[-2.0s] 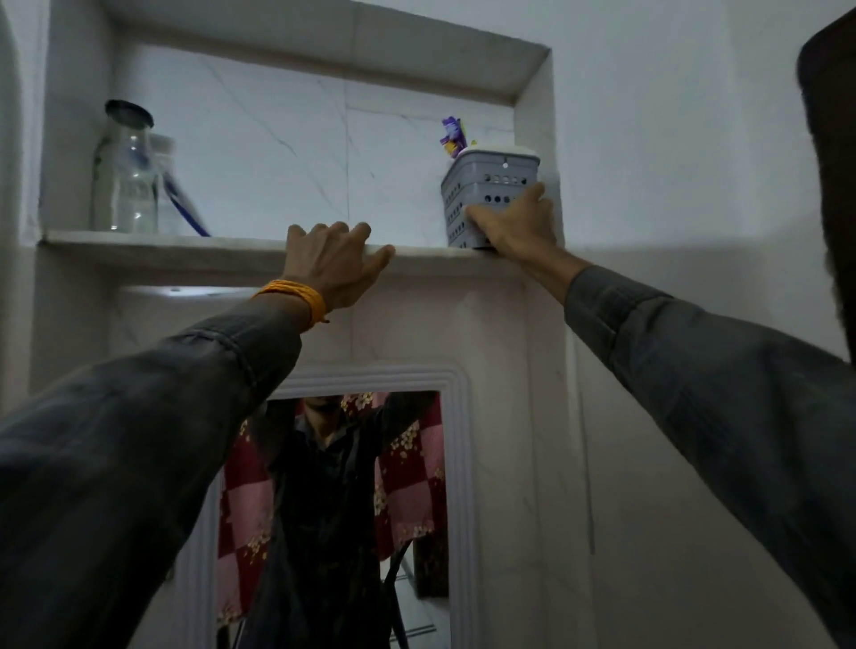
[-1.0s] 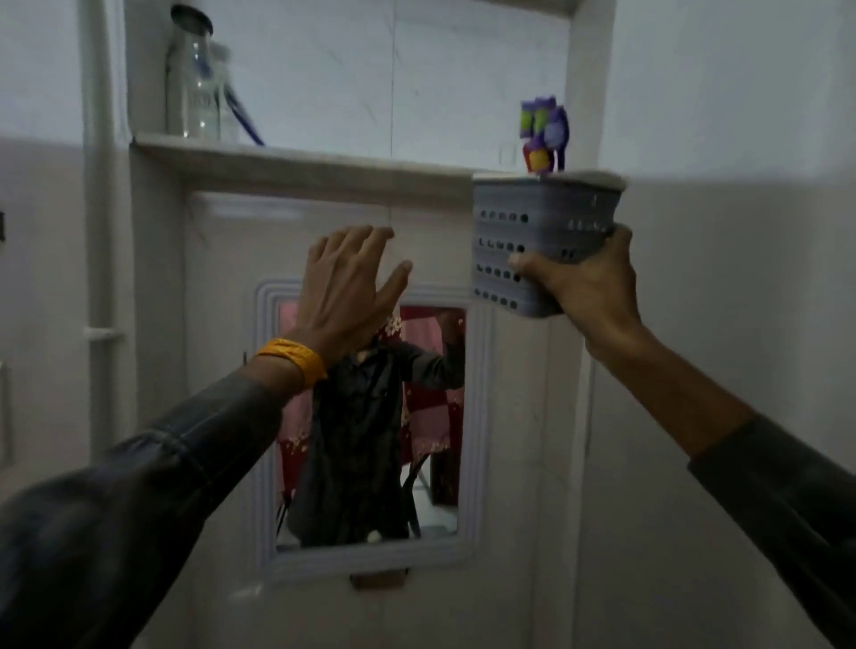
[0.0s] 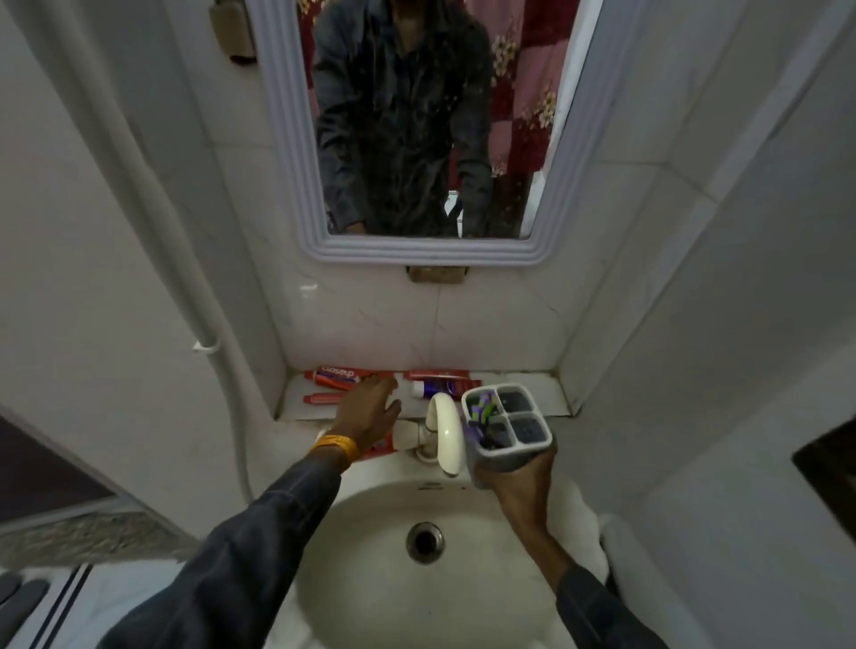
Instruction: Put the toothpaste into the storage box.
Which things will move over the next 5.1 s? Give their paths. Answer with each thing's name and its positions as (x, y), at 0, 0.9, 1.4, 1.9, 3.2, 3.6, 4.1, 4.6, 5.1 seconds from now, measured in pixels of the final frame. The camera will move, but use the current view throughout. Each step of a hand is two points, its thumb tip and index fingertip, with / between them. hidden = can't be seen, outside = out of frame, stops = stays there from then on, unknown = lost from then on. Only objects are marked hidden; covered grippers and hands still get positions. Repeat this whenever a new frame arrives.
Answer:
red and blue toothpaste tube with white cap: (444, 389) (445, 363) (447, 351) (482, 399) hidden hidden hidden hidden hidden
slim red toothpaste tube: (325, 397) (325, 397) (325, 397) (325, 397) (476, 372) (481, 394) hidden hidden hidden
large red Closeup toothpaste tube: (345, 377) (345, 377) (345, 377) (345, 377) (345, 377) (345, 377) (349, 375) (349, 377) (346, 401)
left hand: (400, 401)/(394, 384) (432, 387)/(423, 376) (461, 373)/(460, 353) (466, 387)/(478, 390) (481, 386)/(476, 364) (486, 389)/(482, 382) (368, 384)/(370, 370) (374, 394)/(373, 370) (383, 405)/(386, 374)
right hand: (466, 469)/(526, 428) (461, 462)/(517, 430) (457, 459)/(515, 424) (456, 451)/(508, 410) (458, 448)/(503, 408) (457, 445)/(504, 405) (458, 459)/(513, 410) (459, 464)/(512, 424) (460, 463)/(516, 421)

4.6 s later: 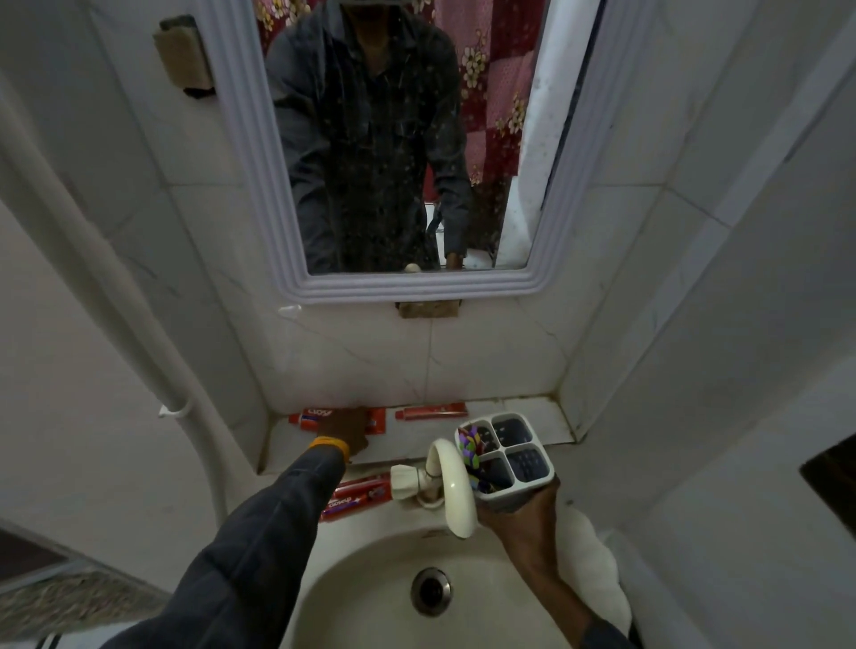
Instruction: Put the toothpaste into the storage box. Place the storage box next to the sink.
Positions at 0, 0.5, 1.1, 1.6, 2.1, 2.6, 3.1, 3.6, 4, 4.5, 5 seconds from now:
large red Closeup toothpaste tube: (338, 420) (336, 448) (501, 354) (527, 387) (514, 427) stops
small red toothpaste tube: (431, 411) (431, 411) (431, 411) (431, 411) (436, 410) (440, 409) (444, 388) (512, 411) hidden hidden hidden
red Closeup toothpaste tube: (356, 503) (356, 503) (356, 503) (356, 503) (356, 503) (356, 503) (356, 503) (356, 503) (356, 503) (369, 498) (380, 495)
left hand: (367, 437)/(364, 409) (377, 449)/(378, 413) (492, 335)/(480, 335) (521, 363)/(517, 355) (495, 416)/(506, 410) (422, 402)/(426, 394) (455, 415)/(444, 408) (523, 424)/(516, 412) (447, 398)/(451, 399) (365, 509)/(362, 473) (372, 498)/(384, 474)
right hand: (464, 510)/(517, 460) (466, 509)/(521, 456) (463, 494)/(512, 446) (465, 500)/(514, 446) (462, 485)/(515, 432) (465, 502)/(515, 445) (468, 507)/(517, 456) (466, 506)/(521, 456) (468, 510)/(522, 462) stops

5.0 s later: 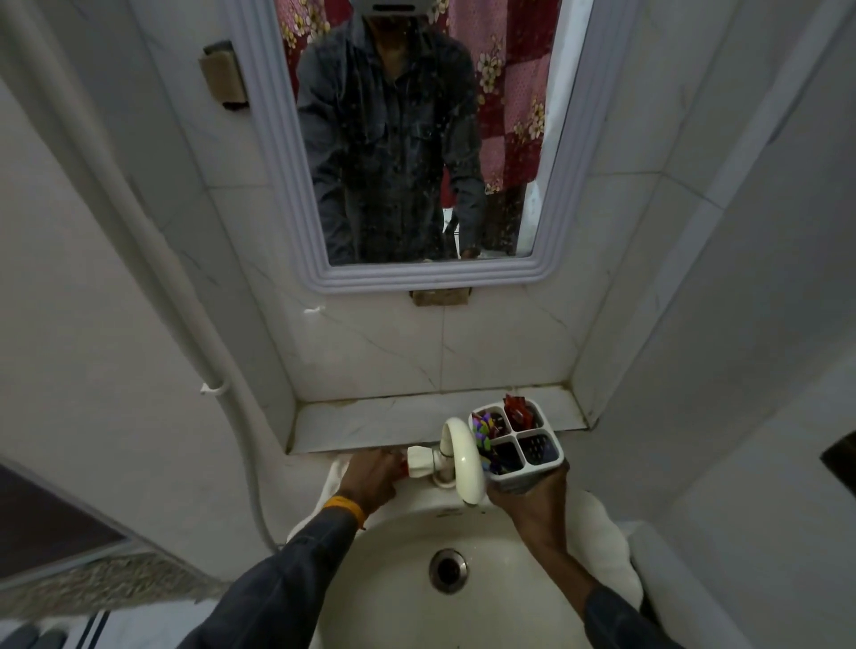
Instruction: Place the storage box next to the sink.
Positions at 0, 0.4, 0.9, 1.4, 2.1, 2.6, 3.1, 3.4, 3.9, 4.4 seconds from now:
grey perforated storage box: (518, 446) (515, 446) (521, 458) (516, 447) (516, 448) (523, 460) (520, 448) (531, 432) (563, 375) (563, 375)
red Closeup toothpaste tube: (396, 468) (410, 380) (539, 438) (556, 453) stops
small red toothpaste tube: (390, 461) (390, 461) (390, 461) (390, 461) (405, 394) (547, 428) hidden hidden hidden hidden
left hand: (390, 477)/(401, 456) (407, 372)/(402, 368) (538, 429)/(533, 419) (449, 394)/(448, 397) (413, 401)/(402, 400) (544, 433)/(541, 425) (511, 395)/(512, 395) (481, 369)/(477, 361) (518, 367)/(509, 328) (513, 367)/(505, 331)
right hand: (481, 490)/(534, 448) (478, 488)/(532, 444) (473, 486)/(519, 437) (481, 492)/(534, 445) (479, 492)/(536, 448) (477, 485)/(520, 443) (472, 486)/(540, 449) (487, 463)/(554, 432) (522, 393)/(587, 384) (525, 400)/(604, 380)

